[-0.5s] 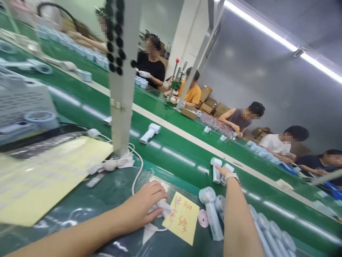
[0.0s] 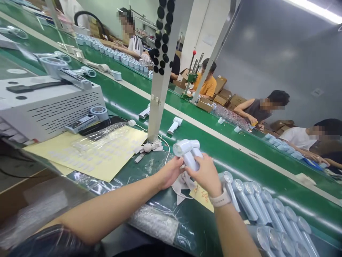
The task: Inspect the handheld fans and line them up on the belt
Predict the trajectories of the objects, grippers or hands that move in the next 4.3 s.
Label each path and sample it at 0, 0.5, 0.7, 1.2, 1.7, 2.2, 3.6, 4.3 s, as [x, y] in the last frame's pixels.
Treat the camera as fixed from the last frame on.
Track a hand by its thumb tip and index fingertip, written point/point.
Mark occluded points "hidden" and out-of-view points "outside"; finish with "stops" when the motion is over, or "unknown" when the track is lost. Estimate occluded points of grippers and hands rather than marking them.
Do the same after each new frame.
light blue handheld fan: [186, 153] [181, 164] [177, 161] [174, 154] [174, 154] [173, 158] [177, 203] [181, 174]
light blue handheld fan: [196, 150] [192, 158] [190, 158] [184, 152] [183, 152] [184, 153] [187, 212] [195, 172]
white charging cable: [168, 153] [173, 188] [166, 197] [156, 197] [163, 201] [163, 200] [170, 160] [170, 160]
white wiping cloth: [183, 183] [183, 183] [183, 183] [183, 183] [183, 183] [183, 183] [199, 196] [174, 160]
left hand: [185, 159]/[192, 155] [182, 158]/[188, 162] [182, 157]/[189, 158] [165, 147]/[178, 158] [162, 146]/[176, 157] [164, 155]/[178, 162] [193, 183]/[197, 205] [177, 159]/[185, 181]
right hand: [186, 168]/[192, 162] [198, 176]/[200, 178] [189, 180]/[190, 181] [173, 184]/[174, 194] [178, 181]/[174, 191] [184, 177]/[182, 191] [199, 190]/[191, 179] [203, 172]/[206, 162]

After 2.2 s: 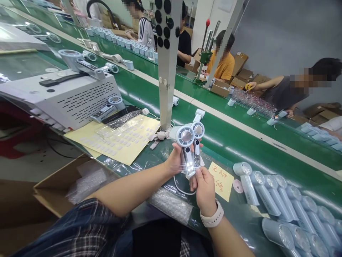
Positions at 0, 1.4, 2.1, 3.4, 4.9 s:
light blue handheld fan: [186, 146] [192, 189] [195, 162] [196, 168] hidden
light blue handheld fan: [197, 141] [203, 199] [209, 161] [214, 165] [213, 157]
white charging cable: [176, 186] [182, 148] stops
white wiping cloth: [191, 168] [218, 186] [209, 166] stops
left hand: [175, 142]/[191, 151] [207, 172]/[211, 195] [189, 148]/[198, 170] [195, 160]/[201, 180] unknown
right hand: [197, 166]/[195, 179] [214, 181]/[205, 169] [217, 162]/[221, 152] [207, 170]/[212, 166] [209, 166]/[210, 173]

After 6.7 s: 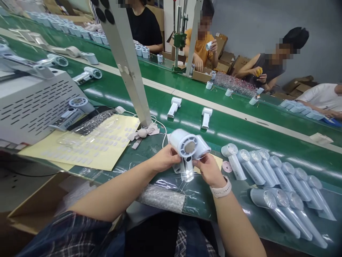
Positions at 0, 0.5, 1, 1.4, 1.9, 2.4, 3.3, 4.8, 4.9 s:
light blue handheld fan: [185, 151] [172, 129] [179, 136] [181, 138] [180, 137] [179, 137] [180, 138] [181, 144] [180, 143]
light blue handheld fan: [200, 149] [205, 148] [205, 143] [205, 143] [204, 144] [204, 146] [206, 145] [206, 152] [206, 152]
left hand: [181, 159]/[190, 151] [170, 129]/[179, 132] [184, 150]/[183, 139] [185, 152]/[185, 140] [186, 151]/[184, 139] [185, 147]/[182, 140] [186, 148]/[183, 139] [183, 147]/[186, 146] [181, 143]/[185, 144]
right hand: [192, 158]/[191, 151] [207, 146]/[200, 150] [199, 152]/[200, 145] [199, 153]/[200, 145] [198, 154]/[199, 145] [201, 150]/[199, 147] [203, 148]/[201, 147] [212, 148]/[203, 150] [213, 149]/[204, 148]

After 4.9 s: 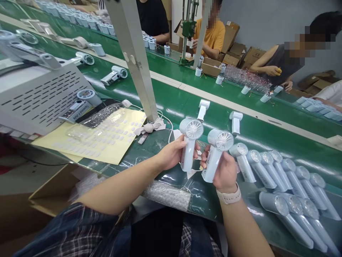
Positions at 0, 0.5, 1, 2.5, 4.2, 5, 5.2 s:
light blue handheld fan: [189, 141] [198, 144] [198, 145] [175, 133] hidden hidden hidden
light blue handheld fan: [216, 152] [219, 152] [217, 152] [234, 154] hidden hidden hidden
light blue handheld fan: [203, 109] [203, 109] [203, 109] [203, 109] [203, 109] [172, 119] [157, 132]
light blue handheld fan: [236, 122] [236, 122] [236, 122] [236, 122] [236, 122] [190, 115] [185, 131]
white wiping cloth: [177, 135] [177, 135] [177, 135] [177, 135] [188, 148] [196, 151] [196, 151]
left hand: [190, 142]/[193, 143] [193, 153]/[194, 140] [194, 150]/[193, 141] [174, 143]/[170, 120] [195, 153]/[197, 144] [185, 127]/[189, 126] [181, 124]/[189, 130]
right hand: [224, 149]/[214, 148] [224, 148]/[219, 143] [220, 145]/[212, 143] [240, 175]/[248, 155] [272, 139]/[273, 136] [191, 134]/[196, 129] [181, 148]/[186, 135]

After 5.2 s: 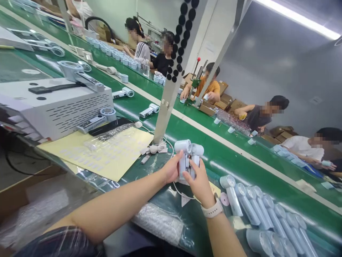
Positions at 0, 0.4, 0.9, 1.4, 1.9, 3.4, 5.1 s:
light blue handheld fan: [183, 156] [184, 161] [182, 157] [180, 155] [179, 155] [170, 147] [190, 170]
light blue handheld fan: [195, 158] [191, 162] [190, 158] [188, 153] [188, 153] [179, 146] [196, 167]
white charging cable: [174, 184] [175, 191] [172, 195] [167, 198] [168, 199] [182, 159] [182, 159]
left hand: [184, 151]/[189, 157] [184, 153]/[189, 161] [177, 147]/[185, 157] [172, 148]/[182, 158] [169, 147]/[181, 158] [159, 137]/[174, 149] [189, 170]/[192, 170]
right hand: [182, 172]/[186, 161] [199, 181]/[201, 184] [189, 181]/[188, 182] [183, 177]/[180, 186] [182, 179]/[178, 187] [190, 177]/[189, 177] [201, 169]/[195, 161]

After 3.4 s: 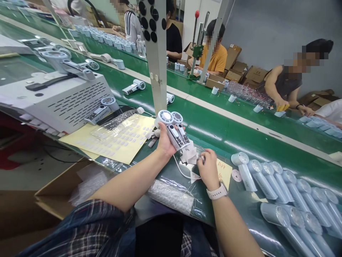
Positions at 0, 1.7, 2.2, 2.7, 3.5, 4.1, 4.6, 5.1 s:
light blue handheld fan: [170, 128] [190, 149] [193, 139] [195, 139] [193, 141] [194, 141] [193, 142] [195, 145]
light blue handheld fan: [180, 126] [203, 146] [217, 146] [215, 146] [213, 148] [212, 150] stops
white wiping cloth: [191, 154] hidden [191, 165] stops
left hand: [157, 119]/[176, 130] [190, 149]/[196, 149] [193, 141]/[194, 143] [198, 154]/[195, 144] [198, 154]/[195, 145] [198, 149]/[195, 143] [198, 149]/[195, 140] [193, 140]/[193, 141]
right hand: [198, 157]/[197, 157] [206, 148]/[201, 140] [211, 155]/[212, 148] [209, 155]/[210, 149] [207, 156]/[209, 149] [209, 154]/[209, 151] [208, 153]/[208, 151] [220, 147]/[207, 149]

